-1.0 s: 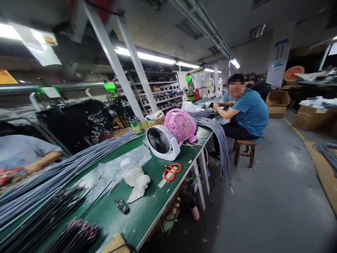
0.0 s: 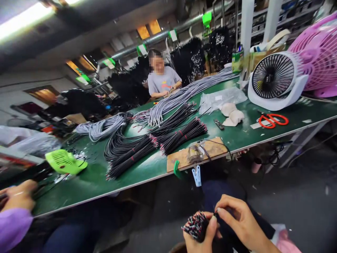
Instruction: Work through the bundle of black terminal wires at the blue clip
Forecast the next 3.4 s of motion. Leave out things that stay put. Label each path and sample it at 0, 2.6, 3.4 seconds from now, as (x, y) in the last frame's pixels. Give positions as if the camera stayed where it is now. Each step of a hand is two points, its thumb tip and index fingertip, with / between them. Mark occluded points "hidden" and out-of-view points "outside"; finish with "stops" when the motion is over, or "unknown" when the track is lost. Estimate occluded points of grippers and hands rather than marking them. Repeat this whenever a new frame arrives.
bundle of black terminal wires: (199, 226) (174, 237) (175, 244)
left hand: (216, 214)/(212, 217) (169, 219)/(170, 218) (174, 223)/(172, 226)
right hand: (217, 207)/(216, 216) (194, 237)/(189, 236) (231, 241)/(223, 240)

